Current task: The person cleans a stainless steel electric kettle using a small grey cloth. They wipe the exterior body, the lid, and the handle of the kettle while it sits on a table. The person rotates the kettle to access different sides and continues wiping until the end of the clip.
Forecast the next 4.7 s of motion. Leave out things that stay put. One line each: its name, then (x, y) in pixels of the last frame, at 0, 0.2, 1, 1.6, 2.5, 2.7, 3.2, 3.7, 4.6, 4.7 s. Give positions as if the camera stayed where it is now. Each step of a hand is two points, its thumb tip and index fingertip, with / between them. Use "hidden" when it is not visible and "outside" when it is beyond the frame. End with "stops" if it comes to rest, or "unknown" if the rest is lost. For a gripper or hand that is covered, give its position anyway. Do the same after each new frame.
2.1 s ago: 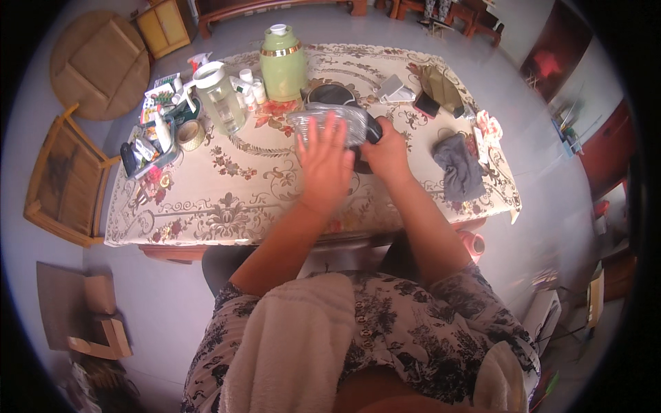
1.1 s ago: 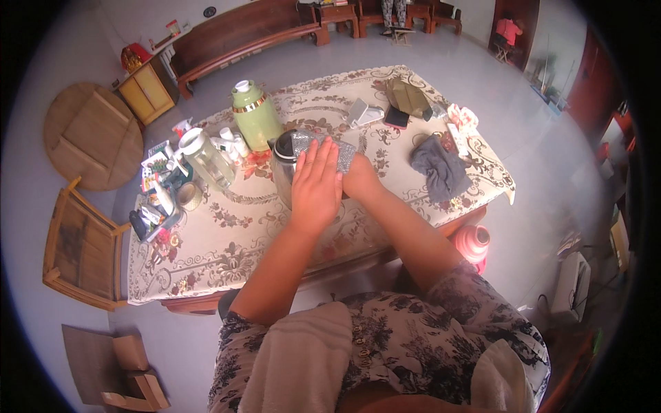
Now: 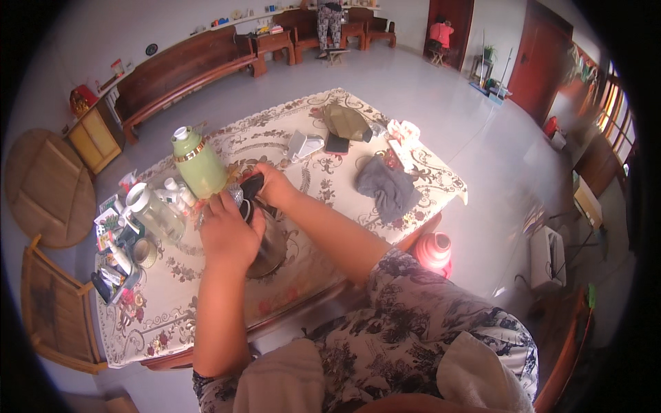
stainless steel electric kettle: (258, 233) (260, 232) (258, 236) (266, 236) (256, 242) (260, 243) (253, 246) (248, 243) stops
small silvery grey cloth: (223, 204) (221, 213) (231, 215) (234, 224) (229, 231) (235, 228) (224, 236) (219, 230) stops
left hand: (251, 213)/(221, 193) (255, 220)/(219, 198) (235, 223)/(229, 222) (234, 228)/(227, 219) (243, 239)/(224, 232) (248, 234)/(232, 229) (239, 248)/(226, 230) (227, 228)/(211, 229) (213, 222)/(211, 213) (217, 221)/(213, 211)
right hand: (246, 188)/(251, 179) (239, 190)/(240, 181) (236, 194)/(233, 184) (247, 186)/(243, 179) (238, 195)/(239, 186) stops

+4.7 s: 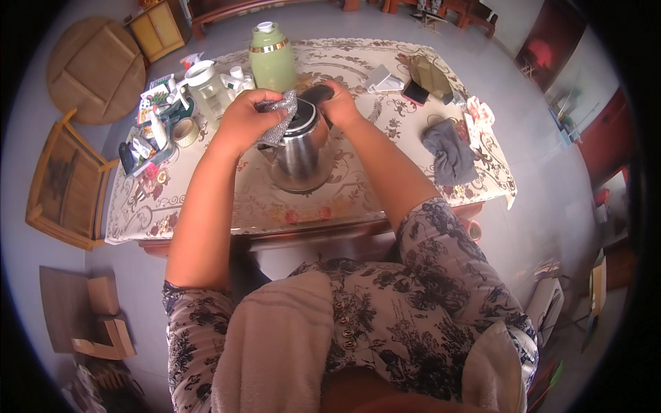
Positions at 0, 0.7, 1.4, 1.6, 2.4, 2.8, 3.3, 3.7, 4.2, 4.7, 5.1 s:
small silvery grey cloth: (279, 119) (280, 110) (284, 113) (282, 114) (265, 109) (274, 101) (285, 116) (287, 117) (286, 122) (268, 124) (266, 130)
left hand: (285, 110)/(283, 101) (287, 102)/(287, 95) (290, 102)/(295, 92) (288, 101)/(293, 90) (267, 93)/(269, 84) (279, 106)/(266, 95) (296, 140)/(285, 116) (302, 139)/(286, 118) (303, 143)/(301, 125) (271, 115)/(267, 110) (283, 124)/(277, 110)

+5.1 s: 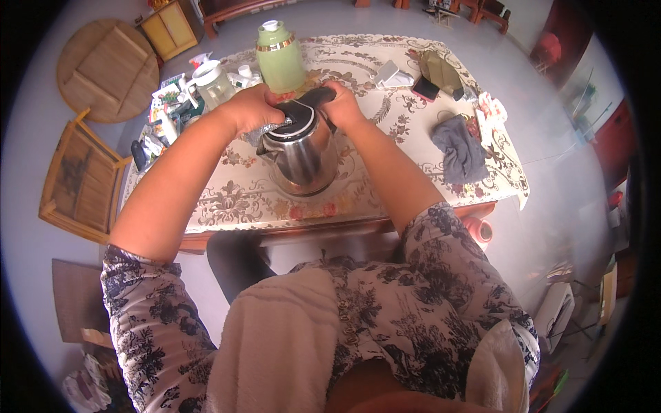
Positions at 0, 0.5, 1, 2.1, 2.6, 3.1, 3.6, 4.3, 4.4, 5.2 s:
stainless steel electric kettle: (301, 147) (300, 145) (302, 149) (301, 148) (297, 141) (326, 135) (314, 144) (314, 144) (314, 144) (310, 140)
small silvery grey cloth: (268, 127) (257, 141) (276, 102) (276, 104) (247, 114) (277, 126) (249, 160) (305, 220) (318, 205) (328, 145)
left hand: (285, 121)/(280, 107) (253, 108)/(260, 105) (278, 106)/(281, 95) (282, 118)/(282, 93) (261, 103)/(258, 95) (279, 136)/(278, 121) (246, 158)/(239, 144) (285, 219)/(291, 214) (272, 202)/(276, 196) (305, 81)/(319, 78)
right hand: (314, 99)/(319, 94) (314, 98)/(318, 93) (317, 102)/(317, 92) (325, 99)/(324, 91) (326, 98)/(329, 90) (339, 104)/(339, 92) (354, 123)/(356, 109) (301, 233)/(299, 217) (317, 220)/(313, 209) (320, 152)/(321, 145)

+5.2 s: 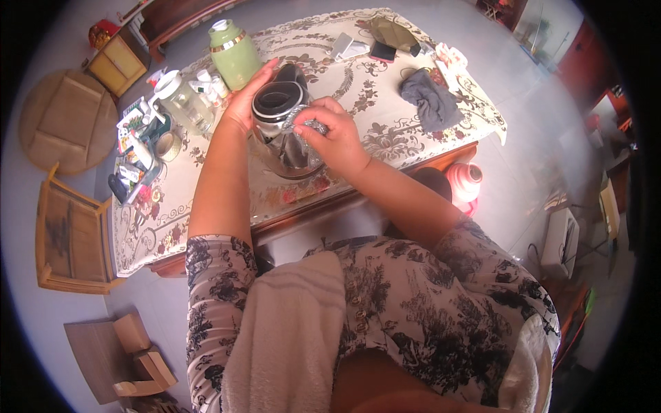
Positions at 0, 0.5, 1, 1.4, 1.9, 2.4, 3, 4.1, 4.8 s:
stainless steel electric kettle: (285, 124) (291, 128) (289, 122) (281, 135) (277, 141) (285, 124) (291, 119) (274, 128) (289, 130)
small silvery grey cloth: (306, 121) (324, 129) (326, 143) (329, 145) (325, 148) (327, 130) (336, 137) (324, 132) (333, 132)
left hand: (268, 69)/(281, 64) (243, 98)/(254, 91) (241, 83)/(235, 73) (235, 85)/(247, 92) (236, 97)/(243, 101) (241, 85)/(248, 90) (242, 77)/(253, 79) (234, 88)/(239, 93) (245, 91)/(250, 89)
right hand: (300, 130)/(299, 123) (314, 122)/(324, 91) (320, 160)/(319, 105) (325, 159)/(322, 109) (317, 157)/(321, 112) (319, 147)/(315, 96) (333, 155)/(324, 95) (321, 148)/(312, 98) (328, 146)/(321, 101)

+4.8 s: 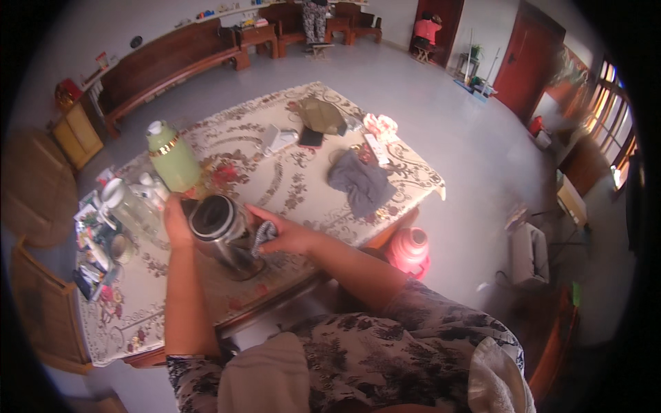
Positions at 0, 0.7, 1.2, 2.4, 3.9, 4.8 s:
stainless steel electric kettle: (226, 234) (219, 232) (204, 231) (211, 232) (205, 233) (201, 229)
small silvery grey cloth: (264, 235) (268, 246) (255, 246) (260, 245) (251, 237) (264, 252)
left hand: (181, 199)/(185, 197) (176, 197)/(179, 196) (171, 197)/(170, 190) (168, 191)/(175, 189) (163, 195)/(168, 191) (171, 194)/(165, 186)
right hand: (261, 251)/(249, 206) (265, 256)/(247, 207) (253, 259)/(242, 209) (256, 258)/(246, 211) (249, 249)/(232, 199) (258, 260)/(238, 205)

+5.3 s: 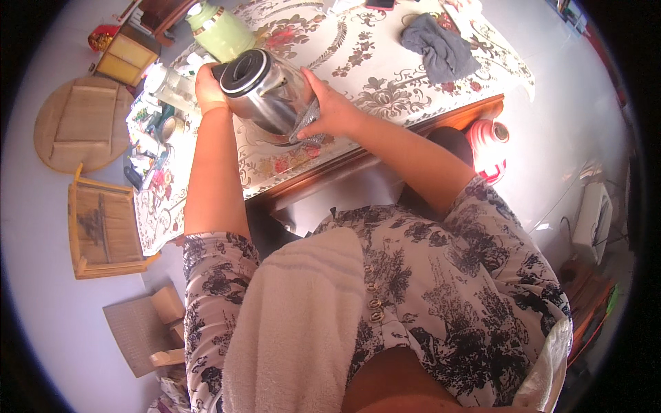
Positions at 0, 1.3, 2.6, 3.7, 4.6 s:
stainless steel electric kettle: (268, 93) (253, 92) (254, 103) (243, 92) (241, 94)
small silvery grey cloth: (308, 121) (271, 98) (224, 75) (265, 95) (261, 88)
left hand: (215, 64)/(221, 65) (223, 89)/(246, 110) (214, 100)/(250, 109) (214, 102)/(245, 105) (211, 105)/(240, 110)
right hand: (302, 137)/(307, 71) (262, 103)/(291, 61) (214, 86)/(210, 46) (254, 95)/(263, 51) (240, 89)/(264, 48)

